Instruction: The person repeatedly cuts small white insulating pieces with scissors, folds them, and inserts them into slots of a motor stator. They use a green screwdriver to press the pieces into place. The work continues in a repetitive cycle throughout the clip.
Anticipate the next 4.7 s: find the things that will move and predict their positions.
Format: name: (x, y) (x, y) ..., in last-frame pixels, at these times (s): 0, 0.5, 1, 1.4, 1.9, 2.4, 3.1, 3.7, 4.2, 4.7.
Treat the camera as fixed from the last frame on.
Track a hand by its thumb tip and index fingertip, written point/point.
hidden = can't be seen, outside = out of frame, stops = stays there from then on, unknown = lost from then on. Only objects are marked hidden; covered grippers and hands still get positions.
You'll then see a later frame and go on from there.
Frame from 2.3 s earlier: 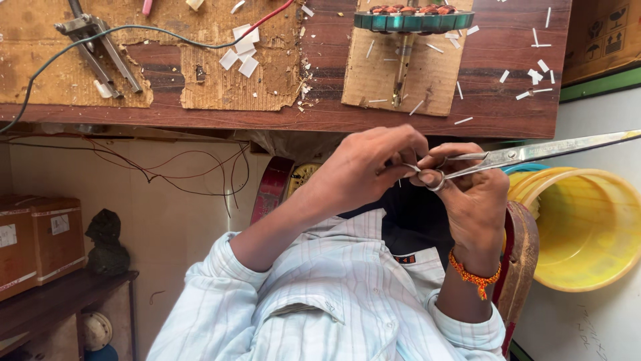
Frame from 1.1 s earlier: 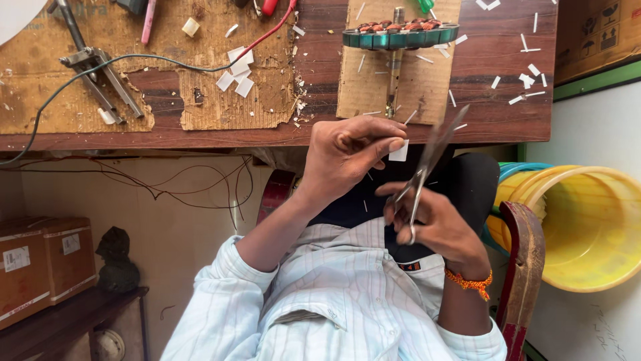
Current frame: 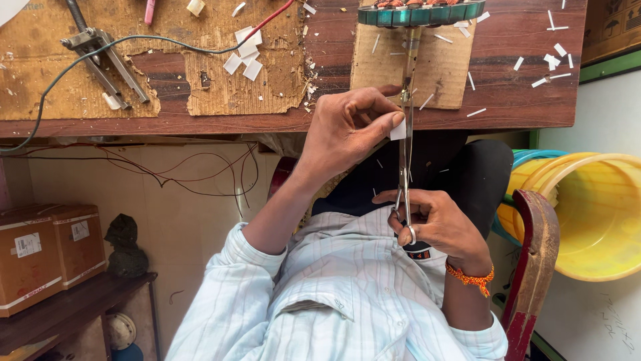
steel scissors: (405, 160) (405, 162) (515, 155) (550, 151) (423, 165) (419, 162) (544, 126) (526, 56) stops
small white insulating piece: (398, 129) (397, 129) (415, 120) (442, 153) (424, 131) (417, 127) (411, 128) (407, 124) (416, 130) (423, 124)
left hand: (398, 116)/(394, 114) (398, 115)/(392, 117) (403, 112)/(406, 107) (431, 154)/(437, 130) (415, 129)/(419, 123) (414, 122)/(417, 118) (404, 130)/(405, 124) (397, 126)/(395, 121) (409, 128)/(415, 120) (416, 124)/(419, 114)
right hand: (395, 244)/(379, 203) (394, 238)/(383, 208) (455, 211)/(440, 162) (451, 151)/(474, 140) (403, 239)/(392, 186) (402, 233)/(392, 190) (530, 143)/(568, 101) (413, 129)/(414, 111) (423, 131)/(433, 128) (430, 120)/(433, 112)

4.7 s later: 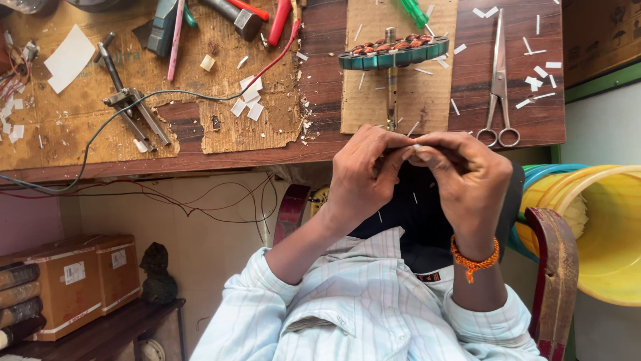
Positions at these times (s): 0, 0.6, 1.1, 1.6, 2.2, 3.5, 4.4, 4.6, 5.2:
small white insulating piece: (415, 149) (417, 145) (419, 142) (416, 141) (412, 141) (409, 158) (476, 162) (494, 167) (414, 96)
motor stator with copper coils and shaft: (393, 54) (393, 54) (393, 54) (393, 54) (393, 54) (393, 54) (393, 54) (410, 56) (405, 72)
left hand: (408, 150)/(408, 141) (424, 159)/(428, 144) (407, 150)/(412, 139) (409, 142)/(411, 135) (409, 142)/(406, 137) (399, 172)/(403, 155) (390, 58)/outside (390, 65)/outside (389, 97)/(394, 44)
right hand: (421, 145)/(424, 138) (431, 155)/(440, 141) (426, 138)/(435, 130) (413, 145)/(421, 137) (420, 145)/(424, 129) (421, 152)/(417, 144) (485, 167)/(481, 165) (501, 170)/(504, 165) (419, 97)/(427, 96)

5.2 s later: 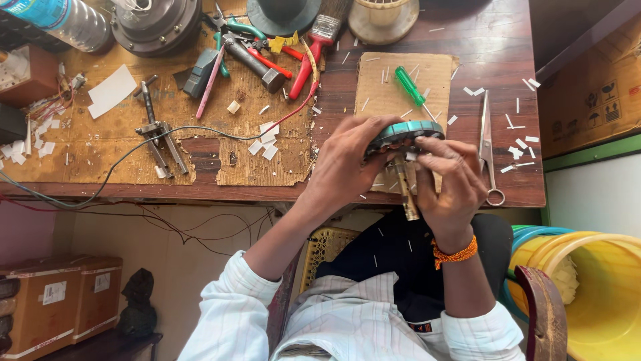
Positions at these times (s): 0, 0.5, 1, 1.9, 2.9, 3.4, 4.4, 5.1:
small white insulating piece: (412, 155) (412, 158) (437, 143) (435, 148) (434, 156) (436, 151) hidden hidden
motor stator with copper coils and shaft: (405, 138) (405, 134) (409, 132) (413, 141) (425, 148) (430, 144) (413, 158) (402, 185)
left hand: (390, 154)/(397, 113) (398, 152)/(409, 120) (410, 150)/(421, 121) (428, 153)/(435, 123) (422, 163)/(428, 141) (431, 158)/(428, 142) (402, 170)/(423, 138) (407, 193)/(395, 166)
right hand: (417, 157)/(423, 157) (414, 155)/(427, 155) (437, 140)/(450, 139) (443, 150)/(447, 142) (443, 162)/(442, 153) (450, 162)/(443, 151) (414, 163)/(444, 134) (404, 191)/(421, 161)

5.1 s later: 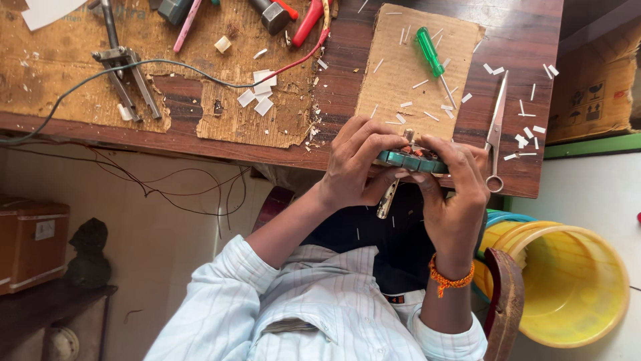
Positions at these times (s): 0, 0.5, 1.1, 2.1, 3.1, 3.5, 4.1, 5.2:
motor stator with copper coils and shaft: (411, 160) (405, 172) (407, 166) (420, 124) (425, 134) (427, 133) (429, 131) (419, 129)
green-handled screwdriver: (435, 62) (435, 62) (435, 62) (465, 37) (515, 158) (483, 159) (488, 138) (506, 131)
left hand: (408, 169)/(403, 139) (397, 198)/(400, 170) (404, 191)/(397, 162) (401, 152)/(420, 113) (405, 160)/(420, 132) (408, 166)/(443, 128) (410, 161)/(443, 126) (409, 165)/(439, 122)
right hand: (407, 167)/(429, 137) (409, 186)/(423, 179) (410, 179)/(427, 170) (444, 56)/(458, 18) (506, 170)/(545, 171) (466, 163)/(507, 173) (473, 140)/(511, 142) (484, 136)/(513, 129)

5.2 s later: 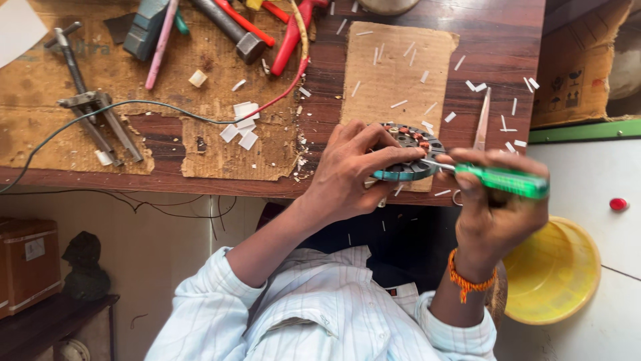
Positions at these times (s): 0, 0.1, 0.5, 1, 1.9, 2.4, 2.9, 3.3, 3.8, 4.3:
motor stator with copper coils and shaft: (404, 152) (402, 152) (400, 153) (398, 139) (393, 150) (390, 147) (394, 133) (395, 144) (397, 146) (398, 149)
green-handled screwdriver: (486, 176) (481, 163) (469, 171) (486, 198) (435, 229) (448, 211) (469, 201) (461, 202) (443, 206) (445, 214)
left hand: (396, 185)/(423, 149) (395, 186)/(422, 149) (389, 181)/(414, 150) (389, 153)/(397, 129) (378, 170)/(400, 147) (384, 171)/(399, 142) (383, 152)/(393, 128) (384, 169)/(405, 141) (385, 168)/(405, 141) (386, 171)/(405, 126)
right hand: (466, 168)/(493, 155) (466, 162)/(495, 145) (450, 169)/(481, 152) (474, 197)/(498, 180) (412, 209)/(427, 201) (430, 199)/(445, 191) (452, 194)/(466, 186) (442, 195)/(456, 188) (419, 192)/(433, 185) (415, 192)/(434, 193)

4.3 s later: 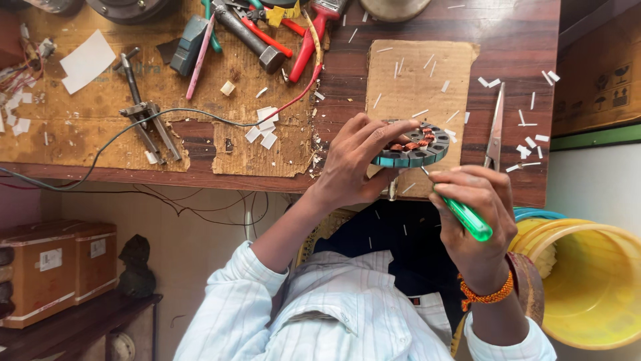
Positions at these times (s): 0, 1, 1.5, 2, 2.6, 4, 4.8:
motor stator with copper coils and shaft: (409, 145) (415, 146) (413, 146) (415, 143) (410, 144) (465, 164) (413, 113)
green-handled screwdriver: (457, 208) (479, 174) (478, 178) (468, 153) (516, 188) (387, 91) (319, 100)
left hand: (399, 168)/(412, 122) (403, 169)/(425, 141) (397, 171)/(428, 142) (399, 168)/(428, 139) (394, 167)/(422, 137) (434, 136)/(426, 122) (349, 308)/(348, 313)
right hand: (425, 187)/(444, 186) (465, 175)/(483, 158) (463, 178)/(483, 166) (452, 158)/(470, 135) (504, 177)/(514, 170) (479, 154)/(499, 142) (535, 184)/(561, 159)

